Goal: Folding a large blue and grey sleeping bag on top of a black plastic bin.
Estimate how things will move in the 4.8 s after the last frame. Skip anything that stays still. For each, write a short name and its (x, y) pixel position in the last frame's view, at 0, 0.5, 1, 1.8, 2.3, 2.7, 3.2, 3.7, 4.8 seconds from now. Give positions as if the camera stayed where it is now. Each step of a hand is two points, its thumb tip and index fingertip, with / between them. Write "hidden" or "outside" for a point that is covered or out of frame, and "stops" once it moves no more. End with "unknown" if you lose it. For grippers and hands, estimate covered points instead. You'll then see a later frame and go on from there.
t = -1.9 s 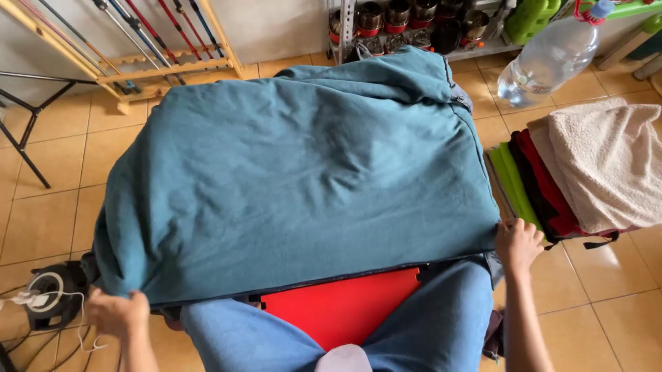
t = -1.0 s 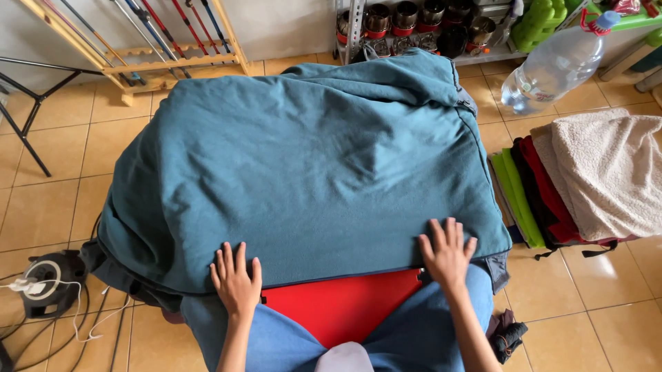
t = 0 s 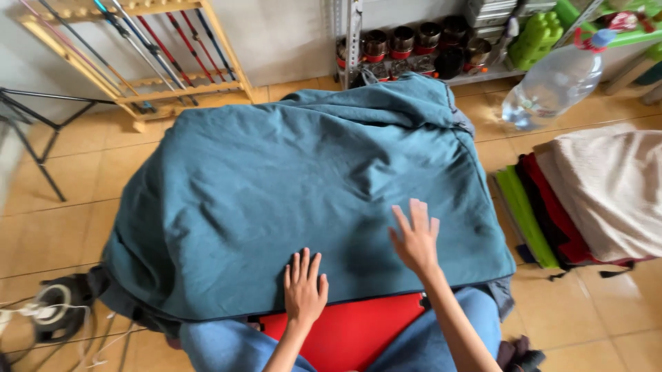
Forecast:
blue and grey sleeping bag: (310, 198) (335, 193) (338, 196) (330, 175) (332, 172) (328, 178) (320, 128) (320, 175) (315, 172)
left hand: (323, 275)/(318, 254) (330, 273)/(324, 252) (245, 224)/(233, 208) (265, 110)/(267, 100) (262, 131)/(254, 93) (251, 114)/(254, 111) (222, 90)/(220, 91) (244, 163)/(246, 153) (219, 128)/(207, 122)
right hand: (390, 228)/(395, 207) (441, 201)/(451, 185) (440, 204)/(450, 187) (392, 105)/(379, 85) (384, 117)/(400, 94) (397, 113)/(408, 114) (425, 94)/(429, 81) (401, 90)/(410, 74) (395, 137)/(401, 136)

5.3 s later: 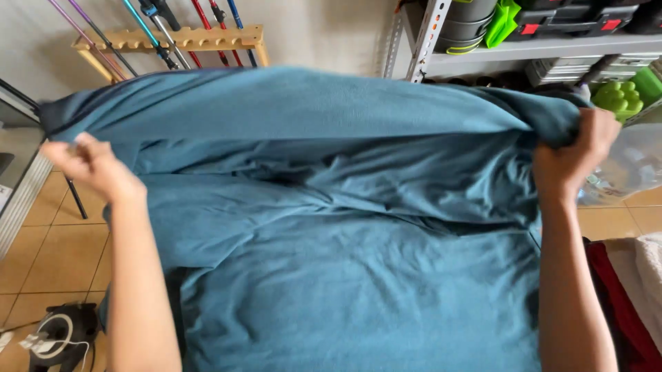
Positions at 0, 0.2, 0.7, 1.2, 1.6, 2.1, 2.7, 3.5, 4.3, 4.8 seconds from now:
blue and grey sleeping bag: (336, 217) (355, 267) (347, 310) (346, 309) (343, 316) (375, 305) (371, 315) (360, 330) (322, 280) (302, 283)
left hand: (81, 143)/(78, 153) (98, 273)/(78, 278) (156, 365)/(161, 355) (169, 339)/(179, 333) (186, 289)/(180, 287) (136, 324)/(138, 293) outside/(162, 364) outside (183, 248)/(180, 247) (144, 251)/(141, 250)
right hand: (554, 148)/(577, 129) (587, 242)/(595, 237) (536, 330)/(535, 321) outside/(460, 357) (544, 356)/(557, 368) outside outside outside/(419, 364) (348, 353)/(345, 334) unknown

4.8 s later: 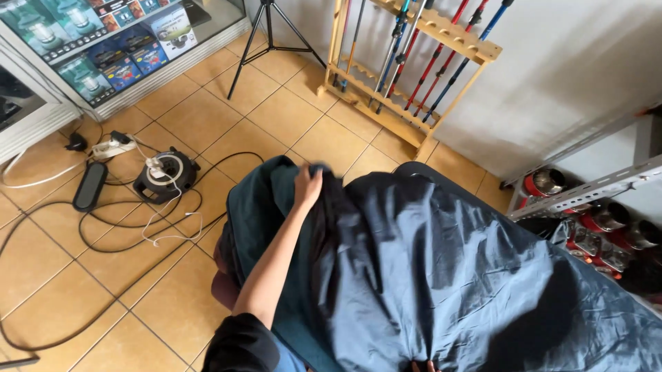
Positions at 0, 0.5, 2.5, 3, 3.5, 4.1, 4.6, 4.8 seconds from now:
blue and grey sleeping bag: (424, 284) (433, 285) (375, 264) (445, 287) outside outside outside outside
left hand: (320, 167)/(312, 162) (250, 268)/(233, 260) (232, 267)/(237, 263) (253, 244)/(262, 228) (317, 271)/(322, 256) outside outside outside

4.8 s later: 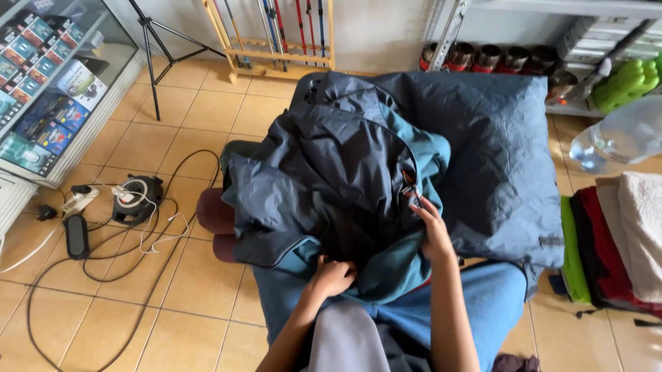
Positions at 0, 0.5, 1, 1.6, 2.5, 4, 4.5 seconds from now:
blue and grey sleeping bag: (398, 176) (402, 183) (406, 184) (404, 183) (404, 178) (413, 178) (412, 176)
left hand: (355, 268)/(355, 270) (398, 192)/(399, 169) (404, 225)/(396, 189) (387, 209)/(383, 203) (390, 205)/(382, 184) (334, 204)/(332, 199) (304, 195)/(299, 192)
right hand: (412, 206)/(421, 197) (415, 198)/(414, 184) (422, 204)/(421, 200) (408, 191)/(407, 199) (411, 182)/(411, 187) (354, 206)/(350, 211) (368, 196)/(362, 205)

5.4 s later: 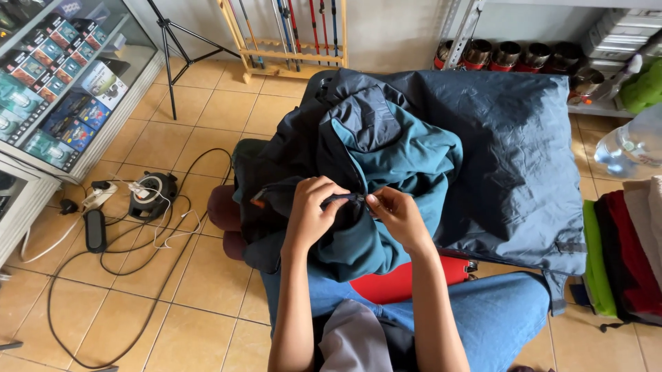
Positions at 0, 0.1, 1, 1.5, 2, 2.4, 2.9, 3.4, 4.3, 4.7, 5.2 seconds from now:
blue and grey sleeping bag: (414, 170) (415, 171) (414, 163) (411, 168) (393, 165) (398, 167) (410, 170) (408, 160) (333, 151) (357, 167) (323, 160)
left hand: (349, 196)/(348, 194) (340, 191)/(340, 190) (271, 168)/(271, 164) (250, 169)/(250, 167) (178, 144)/(178, 142) (190, 190)/(184, 181) (338, 196)/(339, 178) (301, 160)/(289, 155) outside (96, 183)/(92, 194) outside
right hand: (369, 195)/(367, 204) (370, 196)/(368, 206) (362, 192)/(366, 190) (388, 203)/(401, 195) (376, 238)/(372, 227) (423, 167)/(433, 113) (423, 197)/(436, 195) (425, 171)/(424, 172) (371, 119)/(391, 102) (315, 231)/(304, 211) (396, 177)/(402, 165)

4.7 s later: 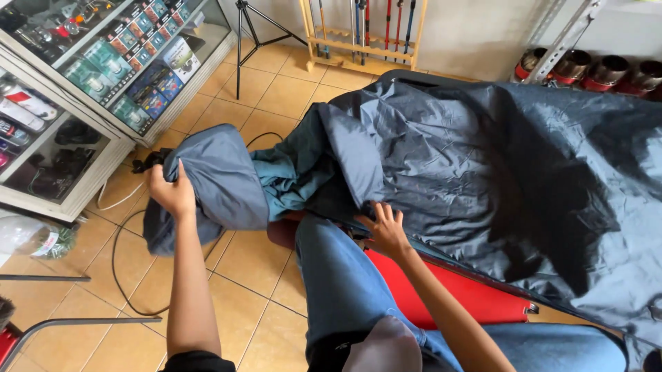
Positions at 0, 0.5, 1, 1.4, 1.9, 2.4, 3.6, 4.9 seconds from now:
blue and grey sleeping bag: (424, 181) (395, 172) (412, 182) (467, 205) (472, 211) (472, 209) (472, 221) (485, 223)
left hand: (175, 160)/(171, 170) (88, 144)/(89, 155) (144, 67)/(105, 54) (328, 168)/(314, 158) (363, 246)/(357, 227) (335, 257)/(341, 242) (348, 246)/(335, 242) (365, 266)/(365, 245)
right hand: (366, 238)/(358, 215) (468, 199)/(477, 187) (490, 222)/(495, 207) (396, 250)/(384, 239) (541, 249)/(549, 234) (388, 266)/(390, 262) (434, 206)/(409, 216) (361, 287)/(358, 289)

